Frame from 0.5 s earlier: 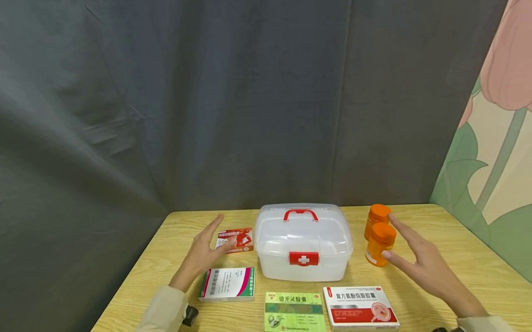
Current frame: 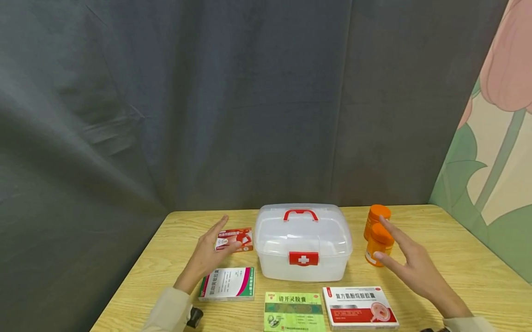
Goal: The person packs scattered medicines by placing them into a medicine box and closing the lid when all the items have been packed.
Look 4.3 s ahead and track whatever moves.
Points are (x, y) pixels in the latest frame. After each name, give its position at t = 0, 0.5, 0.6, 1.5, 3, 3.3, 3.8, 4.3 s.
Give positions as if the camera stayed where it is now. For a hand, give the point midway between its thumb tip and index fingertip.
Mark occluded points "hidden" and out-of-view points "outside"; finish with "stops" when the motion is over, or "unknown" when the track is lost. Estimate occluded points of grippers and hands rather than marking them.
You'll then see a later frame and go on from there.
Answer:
left hand: (239, 229) (242, 230) (242, 230) (250, 235) (262, 240) (263, 241) (266, 241) (267, 239)
right hand: (383, 236) (377, 238) (375, 239) (368, 243) (359, 245) (358, 245) (355, 245) (354, 243)

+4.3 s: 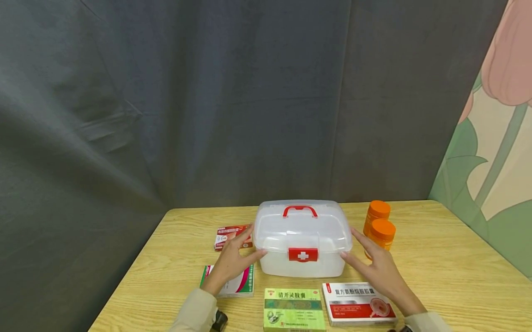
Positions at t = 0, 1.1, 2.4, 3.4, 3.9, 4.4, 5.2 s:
clear medicine box lid with red handle: (302, 226) (302, 226) (303, 223) (302, 219) (302, 217) stops
left hand: (266, 236) (267, 236) (266, 233) (265, 228) (265, 225) (265, 223) (263, 221)
right hand: (353, 240) (353, 237) (354, 233) (354, 229) (354, 228) (354, 226) (354, 223)

